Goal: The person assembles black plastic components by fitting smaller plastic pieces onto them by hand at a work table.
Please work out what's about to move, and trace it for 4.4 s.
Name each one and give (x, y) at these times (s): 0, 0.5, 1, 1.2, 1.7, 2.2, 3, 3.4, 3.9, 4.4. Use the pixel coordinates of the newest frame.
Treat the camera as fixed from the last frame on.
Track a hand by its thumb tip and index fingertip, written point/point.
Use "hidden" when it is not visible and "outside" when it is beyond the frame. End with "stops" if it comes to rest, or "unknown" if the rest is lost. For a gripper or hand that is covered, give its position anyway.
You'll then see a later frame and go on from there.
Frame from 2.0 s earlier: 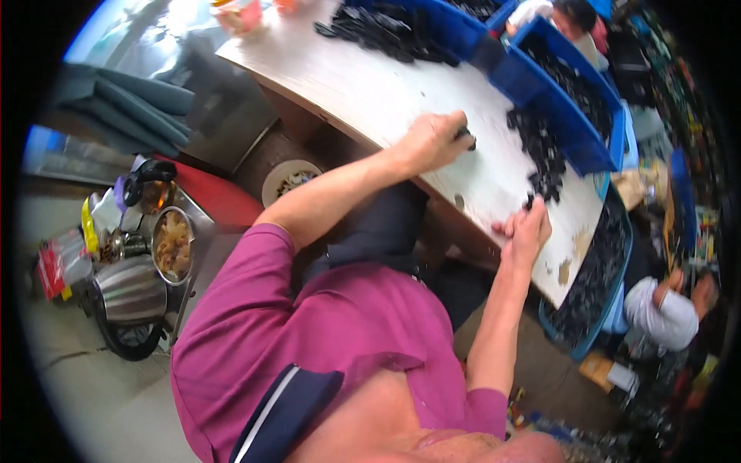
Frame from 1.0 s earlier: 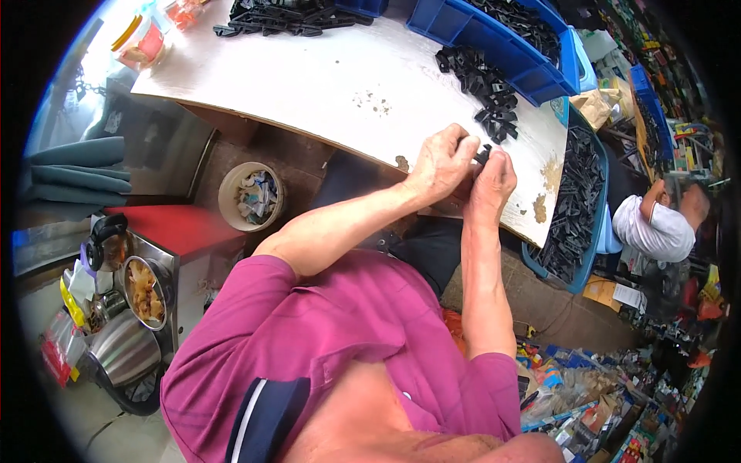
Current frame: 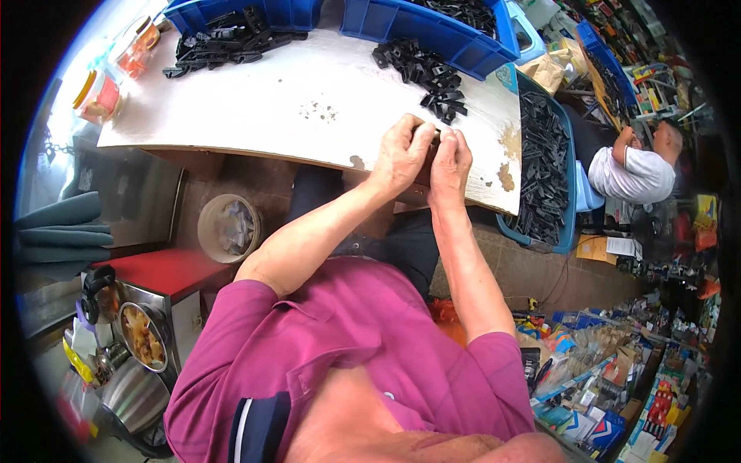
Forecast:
small black plastic clip: hidden hidden hidden hidden (452, 124) (458, 131) (458, 132) (457, 133) (458, 134) (452, 140)
long black plastic component: hidden hidden hidden hidden hidden hidden (335, 70) (331, 94) (443, 138) (440, 144)
left hand: (431, 127)/(429, 131) (436, 132)/(432, 133) (420, 92)/(425, 88) (417, 88)/(418, 80) (451, 129)/(454, 116) (258, 63)/(260, 51) (345, 74)/(334, 67) (331, 96)/(319, 96) (429, 126)/(426, 131) (429, 130)/(426, 136)
right hand: (450, 130)/(438, 141) (456, 137)/(440, 150) (553, 156)/(534, 161) (559, 161)/(542, 165) (460, 119)/(450, 131) (469, 123)/(454, 136) (470, 127)/(455, 137) (468, 128)/(453, 137) (470, 132)/(455, 143) (464, 136)/(453, 150)

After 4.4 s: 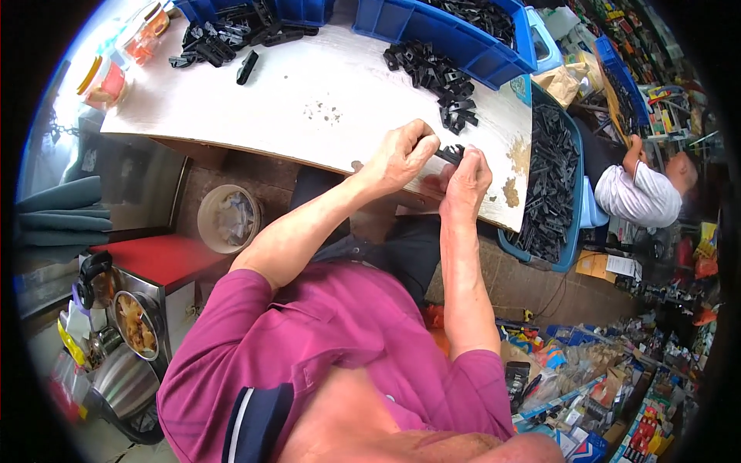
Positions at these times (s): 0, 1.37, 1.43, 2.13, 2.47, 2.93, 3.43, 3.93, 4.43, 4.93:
long black plastic component: (247, 67) (247, 67) (247, 67) (247, 67) (247, 67) (283, 68) (426, 147) (442, 159) (492, 147) hidden
left hand: (436, 140)/(432, 145) (432, 117)/(436, 115) (432, 116)/(435, 115) (461, 128)/(463, 141) (352, 83)/(344, 82) (281, 73)/(273, 69) (427, 143)/(420, 139) (441, 143)/(440, 140) (438, 152)/(433, 147) (447, 161)/(441, 157)
right hand: (471, 148)/(459, 161) (568, 189)/(552, 191) (563, 188)/(551, 189) (467, 138)/(456, 148) (463, 135)/(455, 156) (471, 135)/(460, 153) (471, 135)/(455, 148) (465, 144)/(449, 157) (512, 145)/(494, 148) (479, 117)/(479, 138)

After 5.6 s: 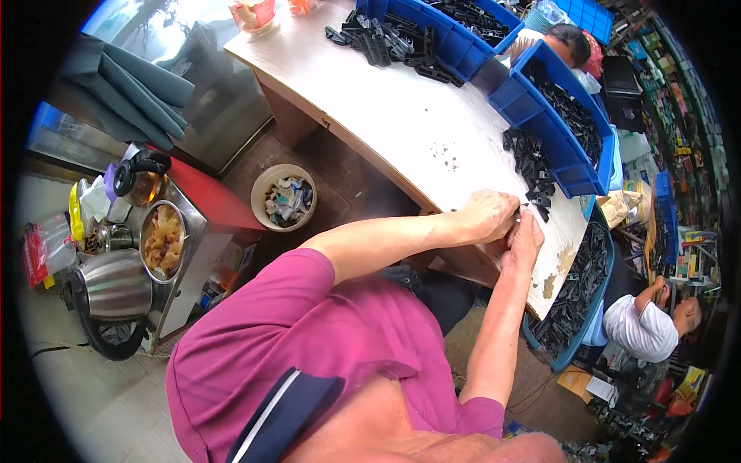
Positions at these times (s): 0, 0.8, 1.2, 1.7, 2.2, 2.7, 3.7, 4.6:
long black plastic component: hidden (436, 86) (430, 83) (459, 127) (488, 183) (507, 209) (509, 216) hidden
left hand: (513, 214)/(507, 209) (438, 106)/(432, 98) (429, 90)/(424, 80) (449, 132)/(446, 125) (487, 182)/(482, 176) (507, 199)/(500, 199) (522, 219)/(511, 212) (518, 233)/(515, 228)
right hand: (527, 207)/(518, 211) (529, 209)/(516, 223) (531, 212)/(516, 230) (529, 213)/(515, 221) (532, 216)/(515, 220) (529, 218)/(515, 221) (530, 225)/(515, 232) (561, 225)/(561, 226)

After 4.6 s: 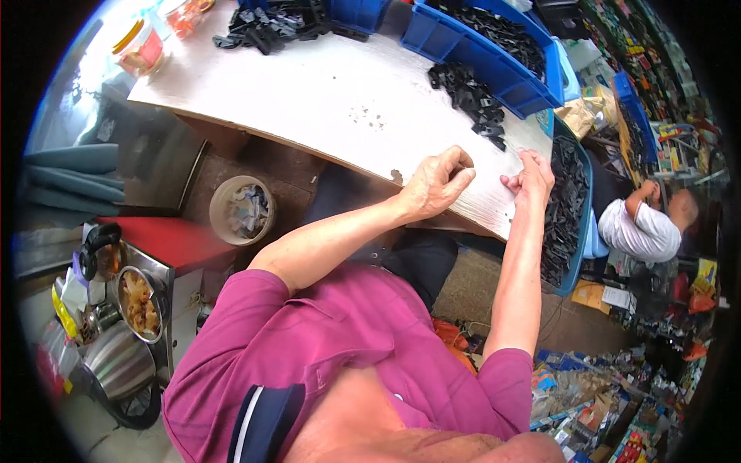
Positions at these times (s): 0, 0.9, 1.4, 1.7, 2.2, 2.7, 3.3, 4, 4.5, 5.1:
long black plastic component: (351, 34) (351, 34) (348, 34) (347, 35) (364, 45) (461, 149) (463, 151) hidden hidden hidden
small black plastic clip: hidden hidden hidden hidden hidden hidden hidden hidden (497, 140) (470, 142)
left hand: (473, 174)/(469, 169) (467, 154)/(459, 149) (378, 48)/(359, 36) (367, 55)/(359, 46) (361, 51)/(353, 46) (457, 140)/(450, 142) (474, 154)/(464, 149) (472, 165)/(466, 159) (470, 146)/(464, 141) (460, 124)/(459, 124)
right hand: (522, 151)/(523, 152) (478, 138)/(475, 148) (478, 139)/(468, 157) (484, 142)/(473, 164) (486, 147)/(474, 161) (489, 152)/(472, 156) (486, 155)/(474, 167) (524, 144)/(519, 152) (504, 134)/(501, 142) (478, 138)/(473, 147)

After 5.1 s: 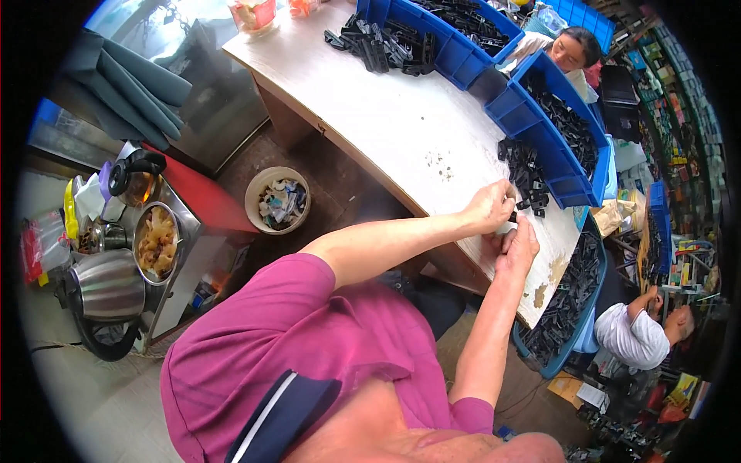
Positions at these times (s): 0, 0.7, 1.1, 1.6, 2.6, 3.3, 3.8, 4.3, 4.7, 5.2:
long black plastic component: hidden (434, 59) (462, 101) (477, 157) (508, 226) (510, 231) (508, 227) (508, 228) (512, 230) (517, 234)
left hand: (512, 199)/(511, 197) (430, 82)/(432, 74) (452, 113)/(458, 109) (475, 157)/(473, 144) (504, 213)/(497, 216) (510, 219)/(502, 220) (506, 211)/(500, 213) (506, 212)/(500, 213) (516, 225)/(511, 225) (517, 227)/(513, 225)
right hand: (522, 215)/(515, 221) (526, 219)/(511, 226) (528, 218)/(513, 228) (528, 221)/(512, 228) (531, 227)/(512, 232) (528, 231)/(512, 237) (530, 232)/(513, 239) (529, 231)/(514, 235) (530, 232)/(514, 235) (534, 233)/(517, 226)

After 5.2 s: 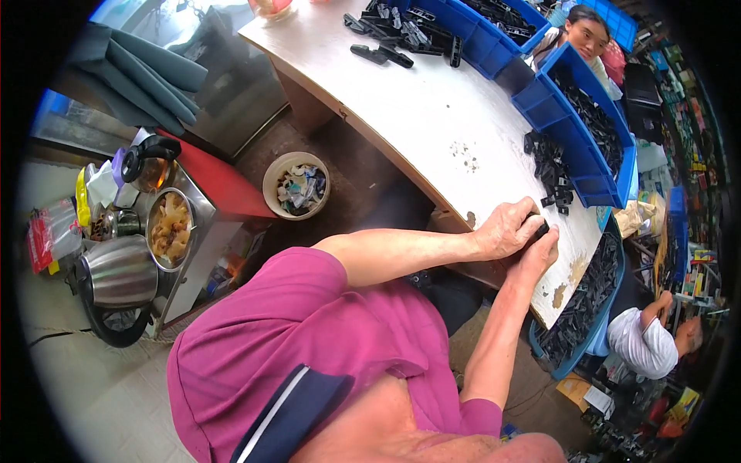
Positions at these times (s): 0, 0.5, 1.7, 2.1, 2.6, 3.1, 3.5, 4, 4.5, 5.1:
long black plastic component: (368, 53) (368, 53) (368, 53) (368, 53) (368, 53) (481, 128) (483, 139) (519, 203) (520, 212) (520, 210)
small black plastic clip: hidden hidden (548, 202) (525, 200) (518, 204) (523, 209) (528, 209) (536, 212) (528, 210) (528, 211)
left hand: (539, 221)/(535, 219) (514, 198)/(516, 181) (485, 145)/(496, 132) (522, 204)/(517, 196) (507, 201)/(505, 202) (473, 136)/(478, 121) (469, 137)/(471, 128) (512, 186)/(501, 187) (516, 192)/(507, 200) (516, 192)/(507, 195)
right hand: (556, 228)/(538, 219) (558, 233)/(540, 230) (547, 194)/(547, 206) (534, 200)/(525, 200) (528, 197)/(515, 207) (536, 206)/(521, 209) (542, 210)/(524, 216) stops

